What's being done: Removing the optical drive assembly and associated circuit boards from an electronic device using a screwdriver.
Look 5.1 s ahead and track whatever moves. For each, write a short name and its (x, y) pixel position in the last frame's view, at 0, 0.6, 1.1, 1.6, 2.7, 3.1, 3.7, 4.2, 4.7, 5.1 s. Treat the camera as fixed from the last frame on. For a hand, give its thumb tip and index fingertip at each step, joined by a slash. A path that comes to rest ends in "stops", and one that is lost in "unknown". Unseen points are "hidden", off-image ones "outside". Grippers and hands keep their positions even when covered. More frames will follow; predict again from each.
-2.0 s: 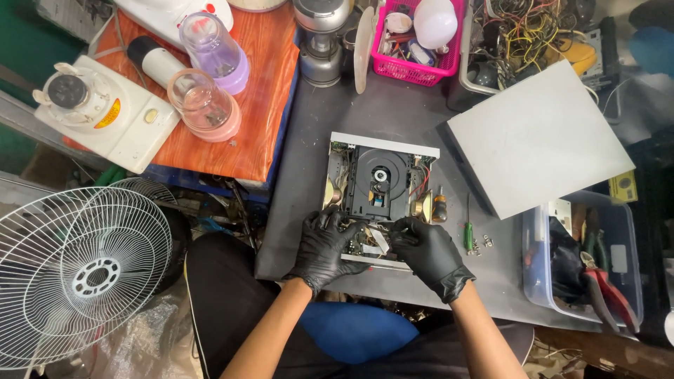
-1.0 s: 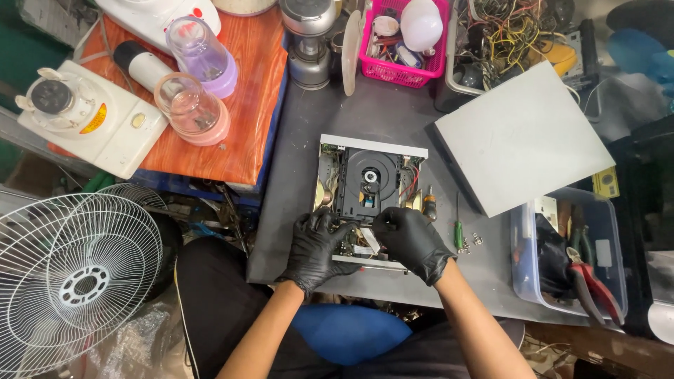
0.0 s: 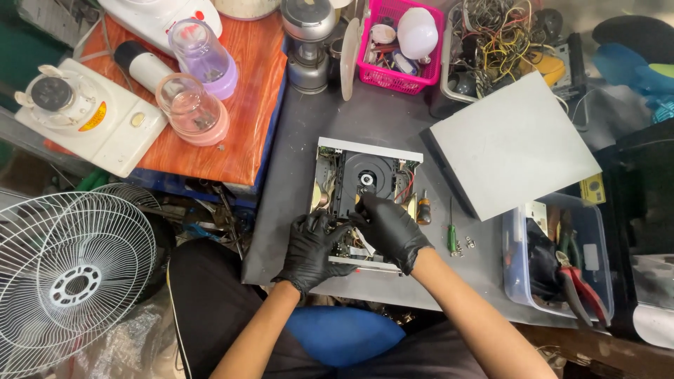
left hand: (351, 271)/(352, 227) (351, 270)/(350, 228) (350, 271)/(351, 227) (348, 268)/(350, 229) (350, 229)/(362, 223) (349, 222)/(360, 223) (359, 223)/(365, 220) (355, 229)/(359, 226) (356, 235)/(341, 219) (354, 236)/(344, 215)
right hand: (353, 216)/(362, 213) (351, 216)/(359, 211) (353, 223)/(359, 217) (343, 220)/(371, 224) (348, 218)/(373, 219) (362, 219)/(369, 216) (368, 213)/(377, 210) (353, 220)/(369, 223) (358, 223)/(375, 228) (355, 229)/(371, 231)

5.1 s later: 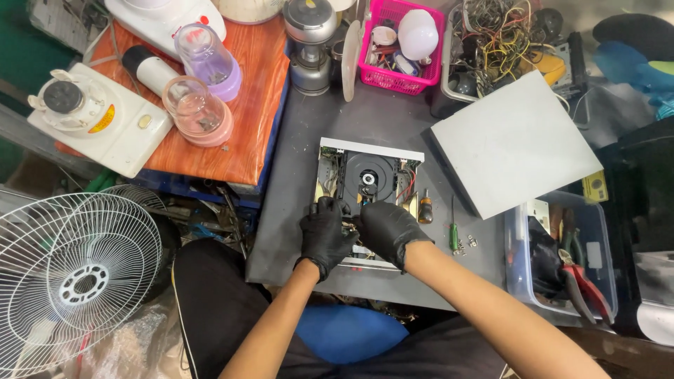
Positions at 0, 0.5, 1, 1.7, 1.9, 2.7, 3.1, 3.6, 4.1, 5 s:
left hand: (357, 235)/(347, 213) (353, 233)/(346, 215) (356, 234)/(346, 214) (349, 231)/(345, 224) (346, 235)/(349, 227) (342, 231)/(349, 230) (340, 233)/(347, 226) (344, 234)/(344, 225) stops
right hand: (358, 227)/(374, 229) (356, 231)/(362, 217) (354, 232)/(365, 220) (365, 221)/(372, 214) (374, 219)/(377, 213) (391, 220)/(390, 213) (392, 224)/(391, 218) (387, 227)/(387, 220) (377, 232)/(381, 223) (354, 220)/(369, 222)

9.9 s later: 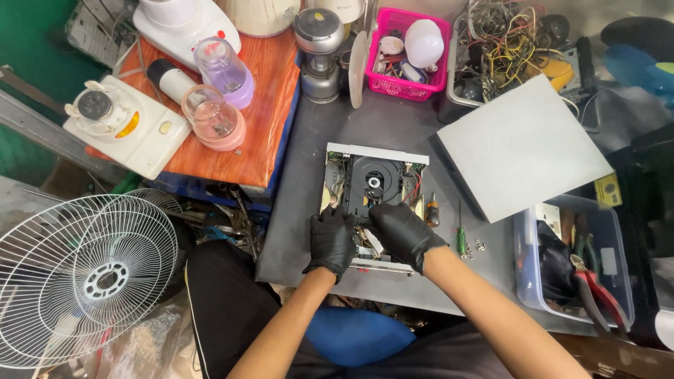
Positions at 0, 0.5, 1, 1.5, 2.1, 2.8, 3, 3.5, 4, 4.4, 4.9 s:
green-handled screwdriver: hidden hidden hidden hidden (374, 223) (389, 210) (361, 217) (347, 225) stops
left hand: (349, 238)/(351, 222) (348, 237)/(349, 226) (351, 237)/(351, 225) (351, 235)/(349, 228) (351, 235)/(351, 227) (324, 212)/(324, 201) (320, 220)/(318, 212) (318, 237)/(319, 231) (318, 233)/(320, 225) (311, 229)/(311, 221) (326, 239)/(322, 220)
right hand: (369, 228)/(374, 224) (370, 229)/(385, 230) (377, 237)/(382, 232) (355, 225)/(380, 229) (383, 228)/(389, 226) (384, 226)/(388, 221) (360, 227)/(365, 224) (346, 240)/(353, 232) stops

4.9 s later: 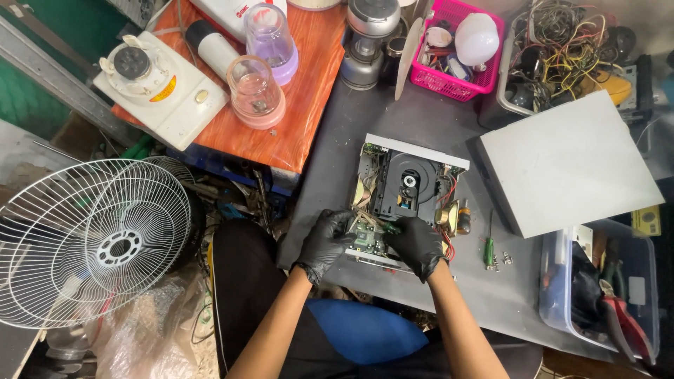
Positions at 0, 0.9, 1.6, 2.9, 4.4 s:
green-handled screwdriver: (381, 223) (382, 223) (379, 223) (380, 220) (423, 230)
left hand: (355, 234)/(353, 214) (356, 232)/(350, 213) (358, 233)/(350, 211) (379, 237)/(373, 220) (381, 240)/(390, 225)
right hand: (380, 236)/(388, 229) (380, 236)/(389, 229) (382, 238)/(386, 228) (385, 236)/(388, 226) (427, 242)/(428, 228)

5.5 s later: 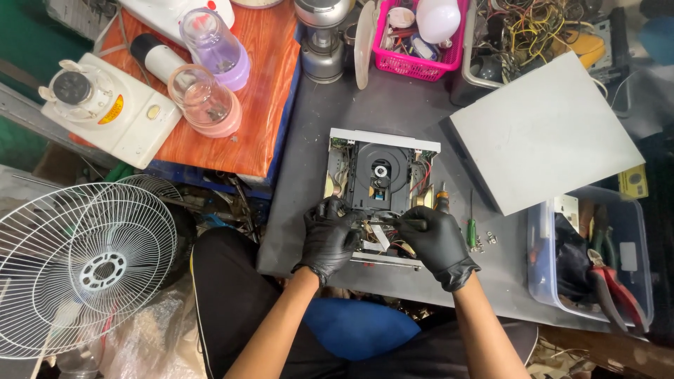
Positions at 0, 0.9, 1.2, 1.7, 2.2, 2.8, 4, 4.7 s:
green-handled screwdriver: (394, 220) (381, 216) hidden hidden hidden hidden (372, 214) (450, 227)
left hand: (356, 236)/(362, 220) (356, 235)/(353, 211) (355, 236)/(352, 209) (352, 237)/(354, 218) (353, 237)/(355, 219) (355, 237)/(353, 217) (356, 238)/(362, 218) (347, 186)/(334, 168)
right hand: (395, 225)/(401, 221) (377, 217)/(392, 219) (365, 202)/(392, 224) (365, 211)/(387, 217) (365, 212)/(393, 218) (351, 222)/(374, 219) (380, 217)/(388, 216) (434, 240)/(436, 240)

